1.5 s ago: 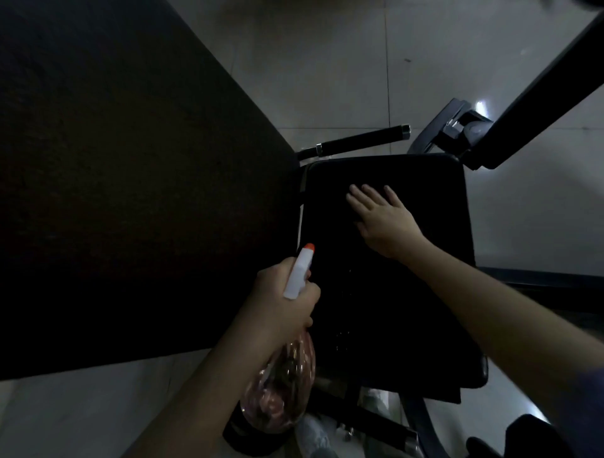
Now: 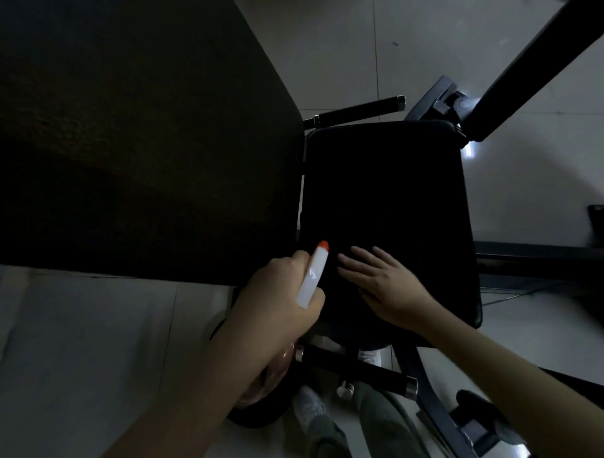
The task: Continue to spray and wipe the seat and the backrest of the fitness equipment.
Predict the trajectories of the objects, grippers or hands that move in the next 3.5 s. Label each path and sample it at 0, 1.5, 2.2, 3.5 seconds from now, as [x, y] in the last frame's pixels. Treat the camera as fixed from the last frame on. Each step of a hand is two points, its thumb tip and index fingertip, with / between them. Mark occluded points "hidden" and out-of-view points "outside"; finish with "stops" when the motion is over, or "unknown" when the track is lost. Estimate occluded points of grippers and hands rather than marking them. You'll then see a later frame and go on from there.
pink spray bottle with white and orange trigger head: [281, 332] [299, 363] [337, 325] [338, 187]
black wiping cloth: [376, 279] [457, 265] [462, 259] [456, 253]
left hand: [316, 282]/[311, 286] [346, 331]/[359, 304] [382, 294]/[372, 297] [348, 144]/[353, 139]
right hand: [359, 289]/[343, 269] [436, 259]/[431, 231] [441, 253]/[433, 226] [433, 249]/[430, 223]

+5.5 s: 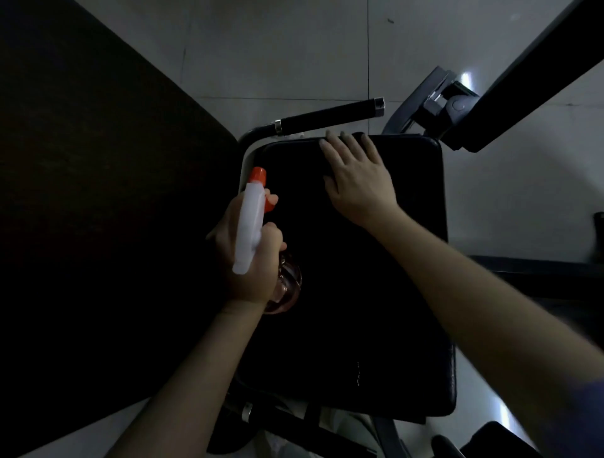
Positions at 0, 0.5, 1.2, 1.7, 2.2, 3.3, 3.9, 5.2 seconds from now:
pink spray bottle with white and orange trigger head: hidden hidden [254, 277] [255, 281] [255, 284] [254, 286] [304, 375] [329, 289]
black wiping cloth: hidden [347, 203] [371, 257] [382, 268] [384, 291] [364, 363] [450, 346] [455, 337]

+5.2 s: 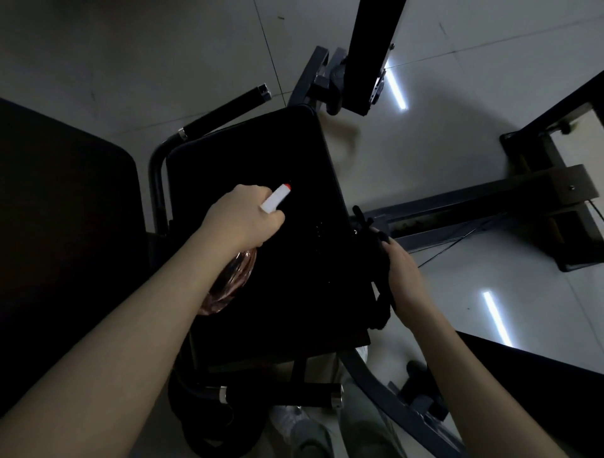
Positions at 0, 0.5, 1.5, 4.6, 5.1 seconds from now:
pink spray bottle with white and orange trigger head: [242, 252] [234, 203] [213, 210] hidden [167, 370]
black wiping cloth: [376, 264] [372, 249] [294, 125] [317, 227] [341, 261]
left hand: [278, 208]/[266, 218] [261, 151]/[259, 161] [216, 172]/[224, 162] unknown
right hand: [381, 246]/[369, 239] [374, 225]/[361, 219] [263, 131]/[275, 97] [294, 241]/[294, 198] [312, 269]/[323, 224]

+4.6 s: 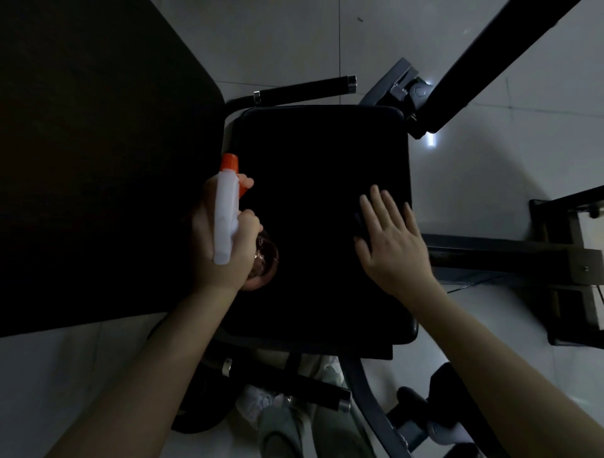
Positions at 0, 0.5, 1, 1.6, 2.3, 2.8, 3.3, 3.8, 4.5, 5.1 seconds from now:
pink spray bottle with white and orange trigger head: hidden [223, 324] [209, 349] [190, 364] [179, 387] [186, 420] [253, 413] [302, 410] [249, 416] [215, 423]
black wiping cloth: [382, 229] [398, 269] [374, 252] [312, 249] [288, 282] [319, 320] [394, 315] [413, 294] [405, 297] [395, 325]
right hand: [357, 235]/[365, 193] [368, 268]/[388, 227] [343, 252]/[363, 212] [288, 248]/[308, 209] [261, 289]/[260, 248] [296, 333]/[289, 291] [373, 319]/[372, 282] [398, 289]/[396, 256] [391, 290]/[390, 257] [380, 327]/[384, 285]

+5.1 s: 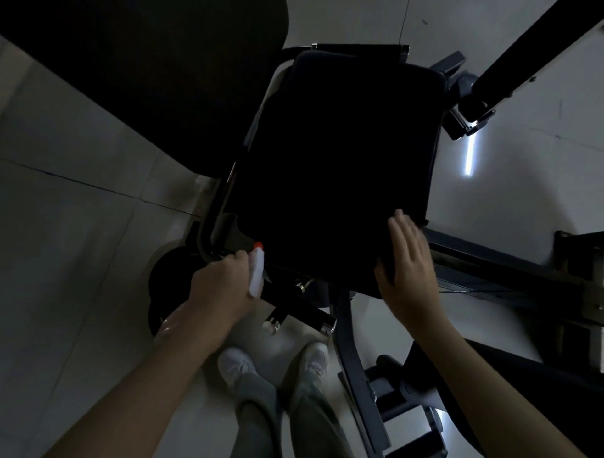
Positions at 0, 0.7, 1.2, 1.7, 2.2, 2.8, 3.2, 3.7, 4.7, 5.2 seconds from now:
pink spray bottle with white and orange trigger head: [212, 302] [214, 310] [191, 308] [179, 308] [159, 314] [153, 327] [134, 326] [20, 308] hidden hidden
black wiping cloth: [394, 255] [366, 270] [304, 253] [310, 251] [251, 225] [318, 251] [327, 250] [303, 177] outside outside
left hand: [256, 260]/[241, 268] [258, 287]/[247, 273] [239, 274]/[229, 273] [224, 287]/[212, 274] [196, 292]/[188, 275] [195, 294]/[188, 273] [185, 275]/[179, 257] [86, 211]/[87, 185] unknown
right hand: [380, 253]/[393, 217] [383, 278]/[344, 269] [330, 262]/[300, 254] [331, 263]/[299, 251] [259, 256]/[239, 238] [333, 282]/[314, 268] [321, 266]/[320, 230] [284, 170]/[279, 155] outside outside

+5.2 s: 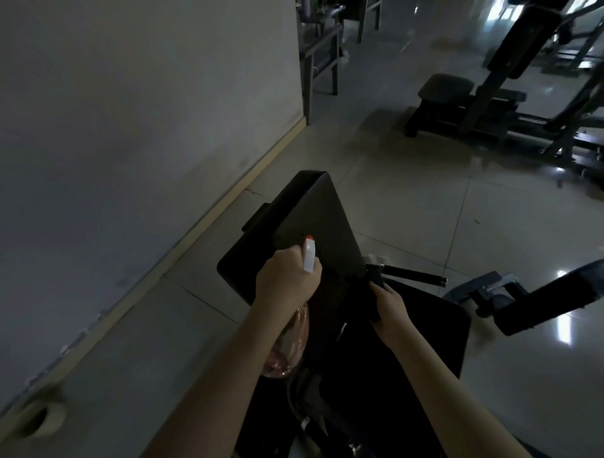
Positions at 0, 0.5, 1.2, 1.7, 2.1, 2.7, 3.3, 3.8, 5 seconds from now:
pink spray bottle with white and orange trigger head: [291, 316] [243, 294] [235, 297] [237, 300] [237, 298] [236, 300] [209, 295] [206, 293] [214, 342]
black wiping cloth: [364, 293] [349, 282] [329, 203] [326, 179] [321, 178] [325, 198] [290, 260] [272, 273] [331, 307]
left hand: [315, 254]/[311, 273] [271, 245]/[273, 241] [240, 254]/[260, 234] [240, 257]/[259, 239] [242, 258]/[259, 239] [240, 257]/[258, 239] [221, 258]/[243, 252] [215, 260]/[239, 252] [262, 312]/[269, 294]
right hand: [369, 284]/[361, 277] [356, 269]/[350, 264] [323, 195]/[338, 189] [320, 172]/[335, 161] [318, 162]/[324, 155] [323, 191]/[340, 183] [281, 261]/[302, 242] [263, 280]/[279, 260] [333, 293]/[329, 293]

